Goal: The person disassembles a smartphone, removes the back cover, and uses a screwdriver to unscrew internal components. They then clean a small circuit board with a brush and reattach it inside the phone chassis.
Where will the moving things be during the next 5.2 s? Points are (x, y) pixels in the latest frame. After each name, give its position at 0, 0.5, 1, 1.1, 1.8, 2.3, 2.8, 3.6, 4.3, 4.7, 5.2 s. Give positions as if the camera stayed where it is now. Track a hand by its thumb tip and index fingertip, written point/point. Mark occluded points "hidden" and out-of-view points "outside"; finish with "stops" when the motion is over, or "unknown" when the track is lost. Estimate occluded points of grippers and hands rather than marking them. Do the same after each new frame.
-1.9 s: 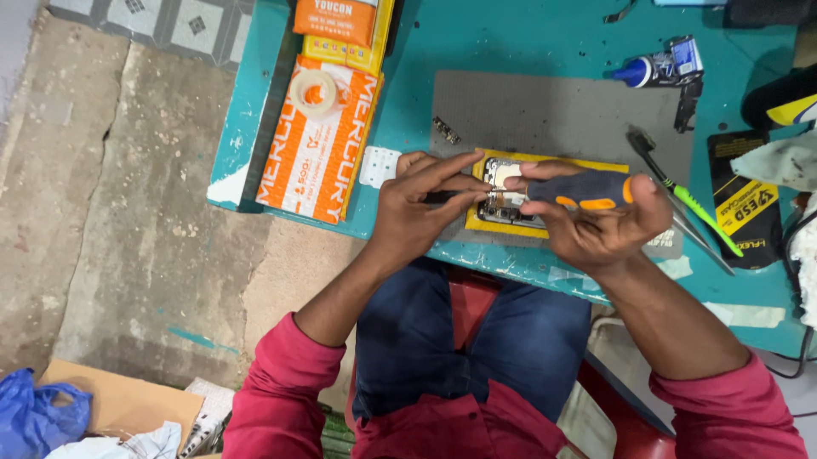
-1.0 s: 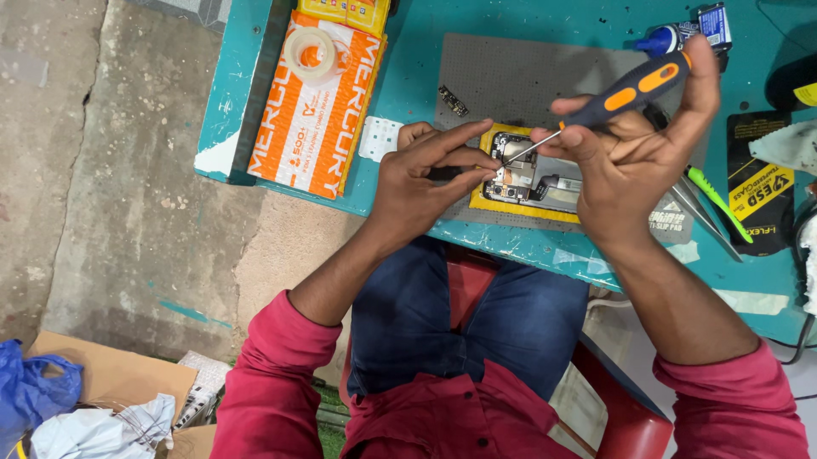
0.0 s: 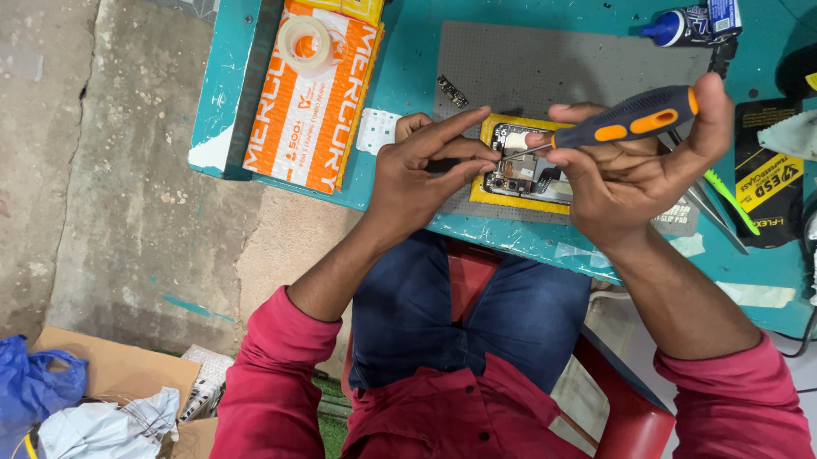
dark gray and orange screwdriver: (600, 129) (575, 168) (567, 147) (569, 140) (556, 111) (553, 125) (551, 124) (542, 132) (537, 132) (528, 131) (528, 133)
left hand: (488, 171)/(486, 108) (487, 166)/(484, 109) (489, 155)/(493, 105) (475, 151)/(491, 99) (463, 155)/(479, 87) (449, 159)/(478, 94) (453, 164)/(483, 102) (458, 165)/(490, 109) (448, 163)/(480, 104) (433, 142)/(459, 97) (433, 144)/(458, 100)
right hand: (562, 146)/(704, 96) (544, 171)/(627, 147) (543, 158)/(634, 134) (546, 151)/(640, 128) (538, 121)/(610, 83) (530, 142)/(605, 95) (528, 143)/(603, 91) (521, 146)/(580, 100) (509, 153)/(568, 105) (505, 156)/(550, 100) (495, 159)/(550, 101)

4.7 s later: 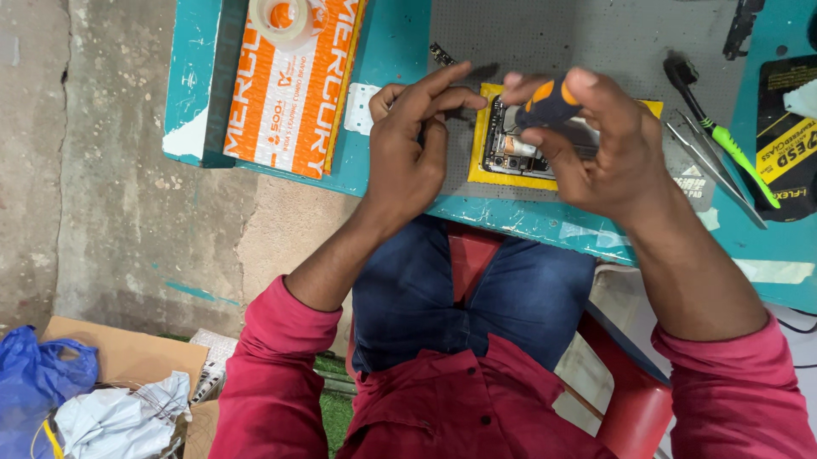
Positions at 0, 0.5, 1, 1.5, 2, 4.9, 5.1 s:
left hand: (434, 117)/(463, 64) (434, 118)/(461, 67) (437, 120)/(464, 73) (440, 119)/(465, 75) (440, 121)/(465, 78) outside outside
right hand: (515, 132)/(573, 70) (504, 136)/(573, 73) (508, 149)/(574, 81) (510, 140)/(585, 72) (511, 135)/(564, 79) (505, 135)/(568, 72) (503, 142)/(574, 86)

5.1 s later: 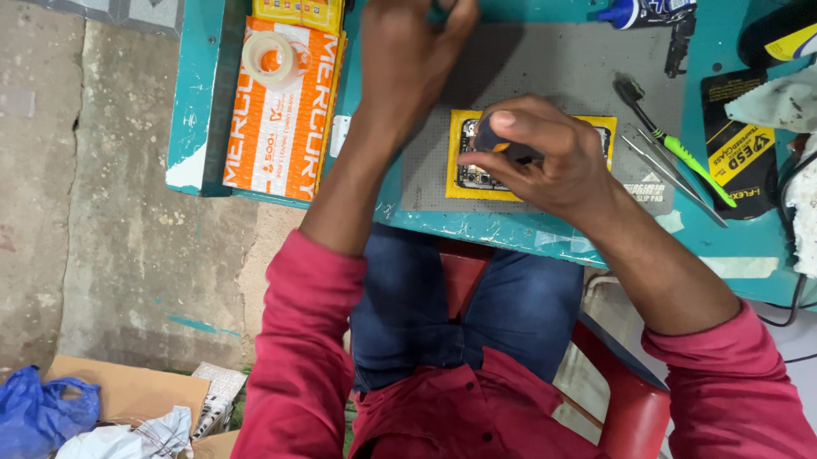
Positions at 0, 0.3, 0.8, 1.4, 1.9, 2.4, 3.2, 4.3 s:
dark gray and orange screwdriver: (498, 138) (490, 137) (485, 147) (489, 138) (519, 161) (508, 187) (502, 197) (496, 203)
left hand: (464, 6)/outside (415, 142)/(414, 129) (407, 189)/(406, 179) (440, 185)/(433, 167) (430, 189)/(420, 159) (432, 180)/(394, 120) (432, 177)/(380, 111) (429, 177)/(376, 106)
right hand: (459, 165)/(501, 115) (467, 171)/(500, 124) (471, 165)/(494, 138) (472, 157)/(513, 109) (480, 175)/(571, 137) (477, 196)/(512, 167) (460, 201)/(491, 181) (472, 210)/(468, 182)

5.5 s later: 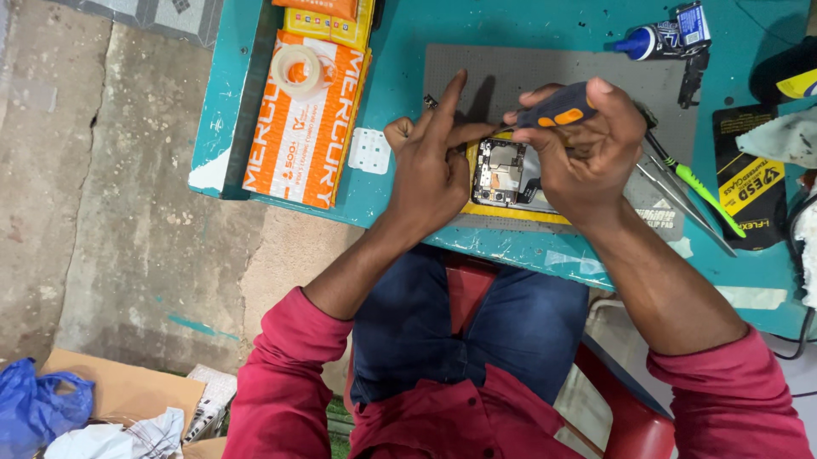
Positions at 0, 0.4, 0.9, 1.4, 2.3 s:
dark gray and orange screwdriver: (549, 111) (542, 113) (537, 108) (529, 111) (516, 105)
right hand: (526, 122)/(594, 83) (521, 126)/(582, 86) (506, 129)/(570, 79) (490, 136)/(548, 77) (499, 133)/(536, 80)

